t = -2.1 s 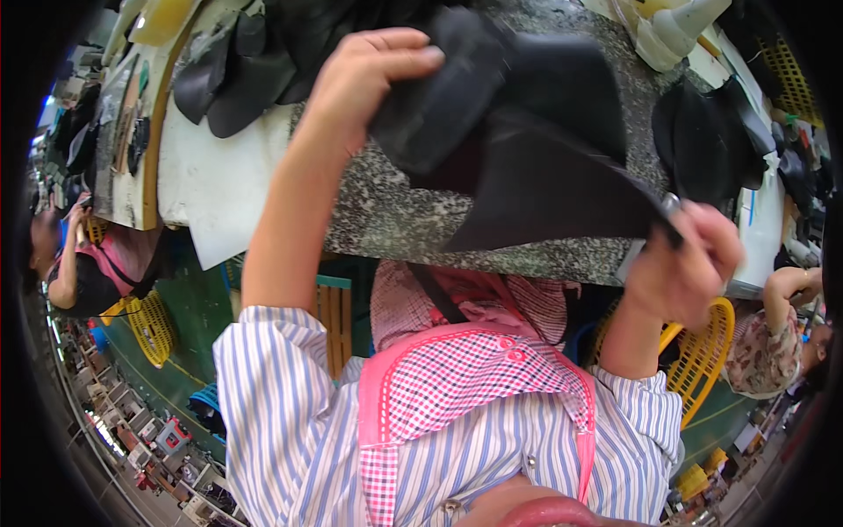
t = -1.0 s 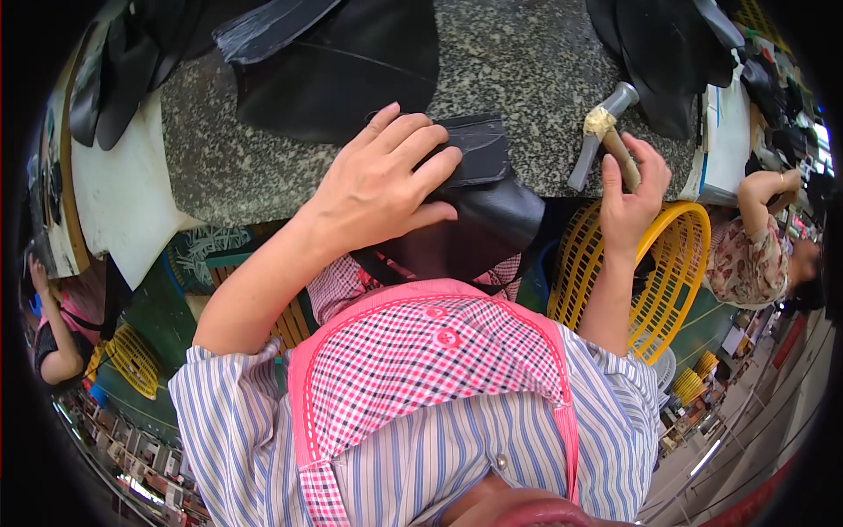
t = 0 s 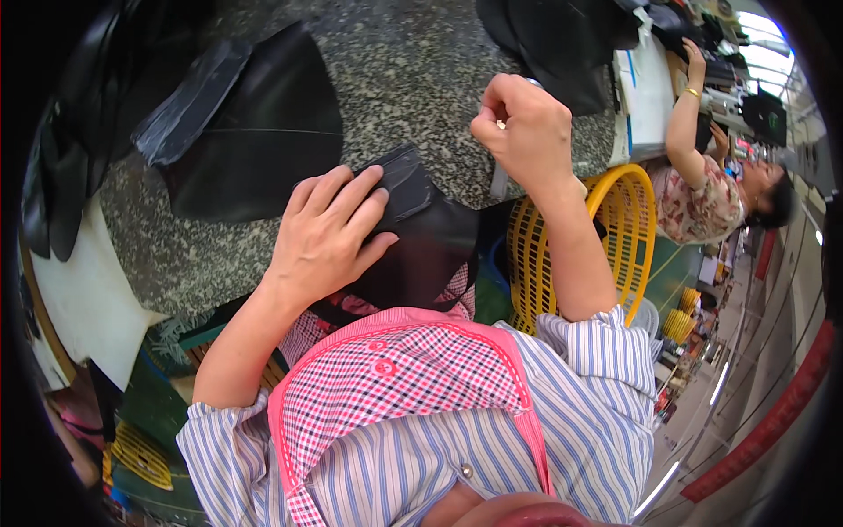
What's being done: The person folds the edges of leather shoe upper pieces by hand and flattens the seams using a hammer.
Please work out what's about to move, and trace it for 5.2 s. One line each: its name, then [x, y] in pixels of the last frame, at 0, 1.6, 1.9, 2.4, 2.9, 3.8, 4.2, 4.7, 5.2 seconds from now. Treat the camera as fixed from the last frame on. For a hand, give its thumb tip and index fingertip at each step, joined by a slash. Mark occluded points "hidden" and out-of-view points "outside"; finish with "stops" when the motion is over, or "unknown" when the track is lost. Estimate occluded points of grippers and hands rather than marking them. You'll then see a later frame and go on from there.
hammer with taped wooden handle: [508, 140] [508, 140] [508, 140] [508, 140] [508, 140] [557, 204] [556, 213] [619, 126] [572, 200]
black leather shoe upper: [402, 227] [473, 179] [489, 186] [486, 176] [463, 176] [471, 194] [475, 182] [483, 183] [489, 193]
left hand: [382, 237]/[381, 196] [451, 189]/[454, 142] [468, 205]/[478, 159] [468, 201]/[483, 152] [436, 166]/[452, 133] [454, 179]/[462, 166] [455, 152]/[468, 129] [461, 149]/[468, 140] [446, 192]/[470, 174]
right hand: [485, 111]/[495, 111] [498, 143]/[516, 130] [516, 116]/[522, 113] [620, 56]/[629, 57] [570, 224]/[572, 224] [572, 236]/[572, 214] [564, 242]/[570, 220] [602, 177]/[606, 164] [571, 237]/[580, 222]

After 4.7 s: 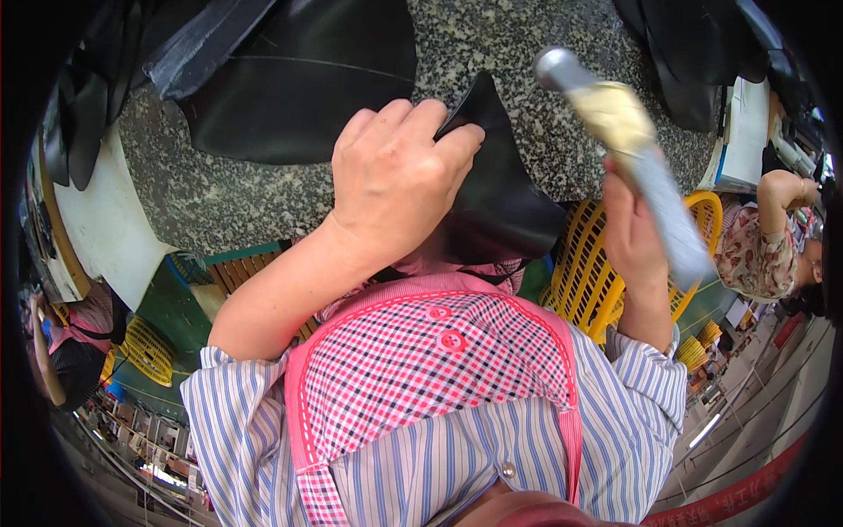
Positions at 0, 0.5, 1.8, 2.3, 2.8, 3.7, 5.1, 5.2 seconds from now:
hammer with taped wooden handle: [616, 126] [570, 200] [551, 211] [641, 178] [558, 194] [553, 147] [537, 135] [573, 143]
black leather shoe upper: [481, 184] [486, 195] [473, 186] [504, 160] [508, 163] [497, 152] [483, 151] [485, 149]
left hand: [459, 151]/[465, 142] [443, 194]/[467, 176] [433, 181]/[455, 161] [461, 162]/[473, 145] [450, 174]/[476, 157] [446, 159]/[469, 140] [425, 174]/[434, 150] [423, 174]/[431, 155]
right hand: [599, 178]/[603, 165] [569, 238]/[578, 223] [562, 242]/[575, 237] [603, 205]/[620, 191] [574, 226]/[589, 225] [572, 192]/[580, 184] [549, 190]/[572, 175] [562, 182]/[575, 161]

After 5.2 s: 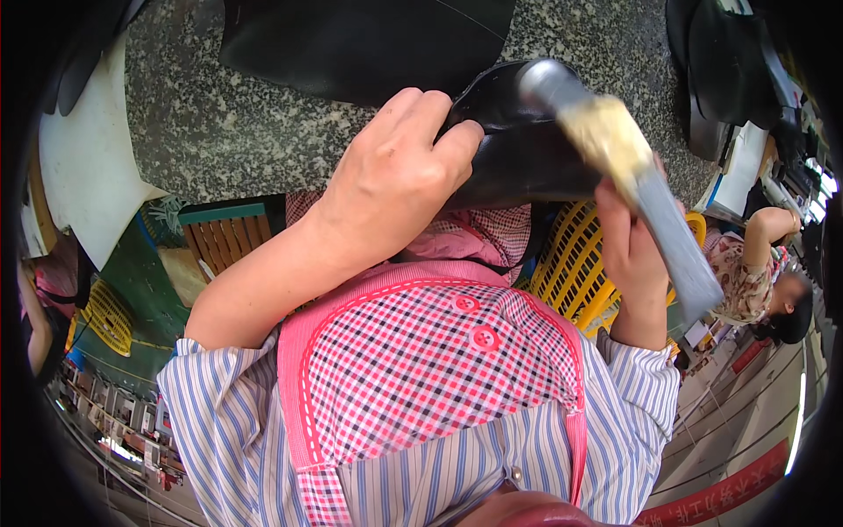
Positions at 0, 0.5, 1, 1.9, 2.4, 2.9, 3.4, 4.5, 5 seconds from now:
hammer with taped wooden handle: [610, 142] [547, 199] [560, 211] [545, 209] [540, 194] [535, 158] [542, 183] [524, 157] [505, 149]
black leather shoe upper: [516, 140] [523, 148] [509, 149] [517, 138] [517, 135] [508, 138] [505, 142] [493, 136] [505, 135]
left hand: [450, 158]/[463, 139] [432, 181]/[465, 154] [437, 169]/[451, 145] [444, 148]/[450, 136] [451, 115]/[455, 105] [453, 111]/[449, 106] [438, 147]/[444, 127] [438, 149]/[493, 49] [437, 163]/[479, 18]
right hand: [588, 180]/[601, 162] [559, 228]/[571, 222] [549, 242]/[567, 223] [565, 231]/[584, 224] [562, 223]/[582, 215] [567, 195]/[581, 197] [559, 210]/[571, 207] [566, 196]/[575, 188] [554, 195]/[557, 172]

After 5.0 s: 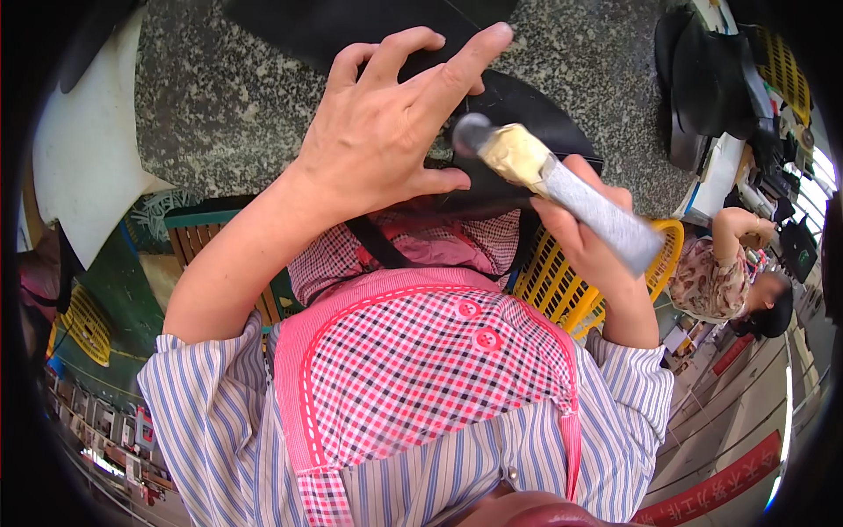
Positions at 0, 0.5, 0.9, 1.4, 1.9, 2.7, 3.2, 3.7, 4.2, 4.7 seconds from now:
hammer with taped wooden handle: [518, 157] [640, 150] [647, 163] [649, 201] [657, 175] stops
black leather shoe upper: [511, 145] [519, 146] [519, 145] [519, 152] [518, 161] [505, 154] [495, 166] [496, 172] [707, 101] [709, 98]
black leather shoe upper: [369, 21] [369, 21] [369, 21] [369, 21] [369, 21] [369, 21] [369, 21] [369, 21] [369, 21] [461, 160]
left hand: [442, 170]/[499, 39] [439, 160]/[497, 29] [437, 164]/[491, 27] [438, 164]/[483, 115] [478, 151]/[499, 128] [487, 119]/[495, 69] [474, 147]/[453, 155] [484, 152]/[471, 158] [451, 46]/outside [428, 114]/[447, 83]
right hand: [550, 201]/[553, 180] [606, 212]/[599, 182] [603, 198]/[613, 187] [624, 215]/[633, 204] [606, 194]/[640, 161] [566, 155]/[565, 126] [556, 150]/[558, 134] [560, 148]/[564, 142] [740, 132]/[758, 127] [612, 59]/[626, 28]

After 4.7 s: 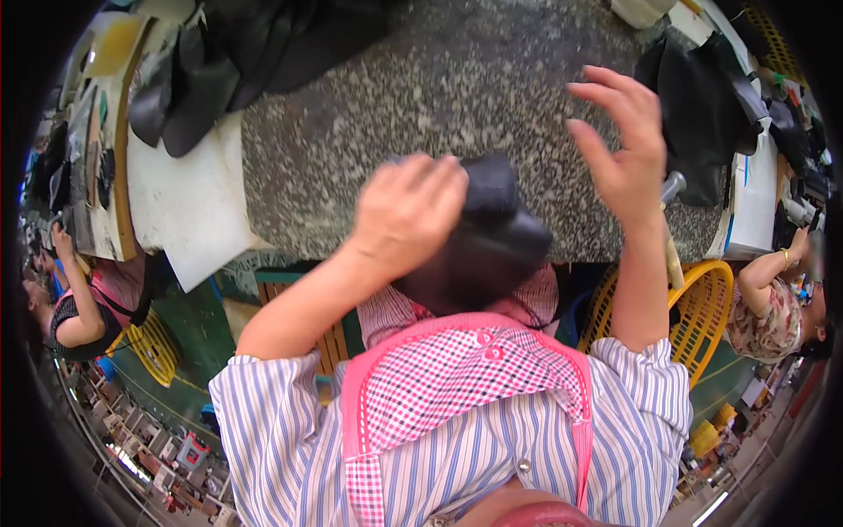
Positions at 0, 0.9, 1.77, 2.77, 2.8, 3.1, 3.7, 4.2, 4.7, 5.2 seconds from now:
hammer with taped wooden handle: [663, 220] [575, 260] [603, 202] [593, 212] [609, 211] [553, 218] [558, 248] [541, 203] [551, 261] [557, 255]
black leather shoe upper: [472, 235] [497, 256] [502, 242] [483, 245] [484, 245] [483, 246] [484, 256] [492, 234] [493, 242] [485, 229]
left hand: [448, 201]/[457, 176] [478, 245]/[503, 235] [495, 211]/[500, 200] [473, 217]/[486, 205] [474, 217]/[487, 205] [473, 214]/[483, 203] [462, 251]/[472, 234] [476, 221]/[484, 208] [459, 252]/[486, 235] [457, 229]/[466, 209]
right hand: [582, 122]/[582, 89] [578, 290]/[577, 272] [586, 246]/[592, 229] [584, 256]/[590, 243] [590, 247]/[596, 234] [570, 246]/[575, 241] [569, 284]/[577, 266] [570, 245]/[575, 234] [561, 286]/[570, 278] [567, 280]/[572, 267]

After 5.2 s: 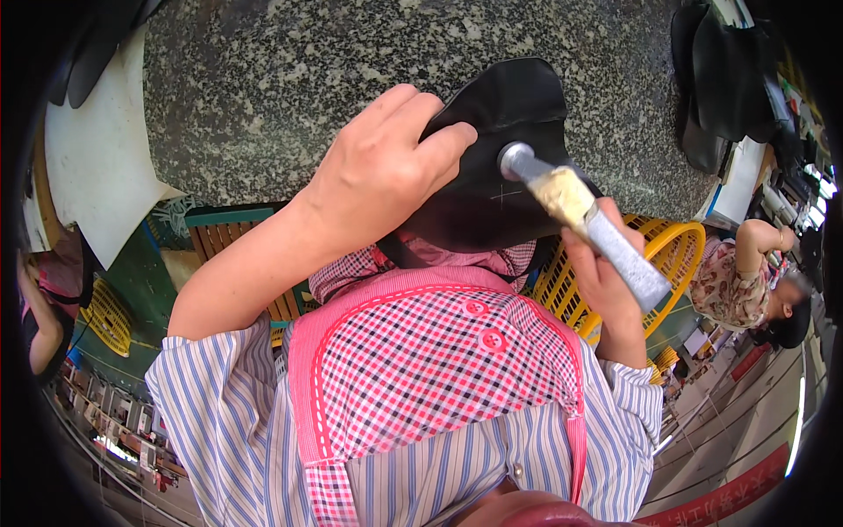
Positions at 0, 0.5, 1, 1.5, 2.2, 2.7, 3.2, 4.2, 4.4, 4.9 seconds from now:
hammer with taped wooden handle: [564, 199] [545, 170] [554, 215] [540, 150] [546, 197] [530, 120] [530, 171] [611, 144] [558, 114] [535, 97]
black leather shoe upper: [494, 161] [494, 161] [491, 173] [486, 159] [487, 171] [481, 154] stops
left hand: [445, 155]/[462, 130] [450, 155]/[465, 131] [413, 185]/[444, 158] [435, 149]/[455, 128] [403, 180]/[431, 153] [425, 139]/[441, 120] [431, 125]/[443, 111] [421, 153]/[439, 71] [415, 155]/[441, 42] [419, 155]/[413, 4]
right hand: [569, 228]/[576, 215] [570, 211]/[579, 206] [561, 238]/[565, 230] [551, 206]/[570, 183] [548, 239]/[564, 219] [559, 168]/[565, 155] [555, 203]/[570, 200] [590, 170]/[593, 161] [583, 161]/[583, 151] [559, 158]/[568, 144]

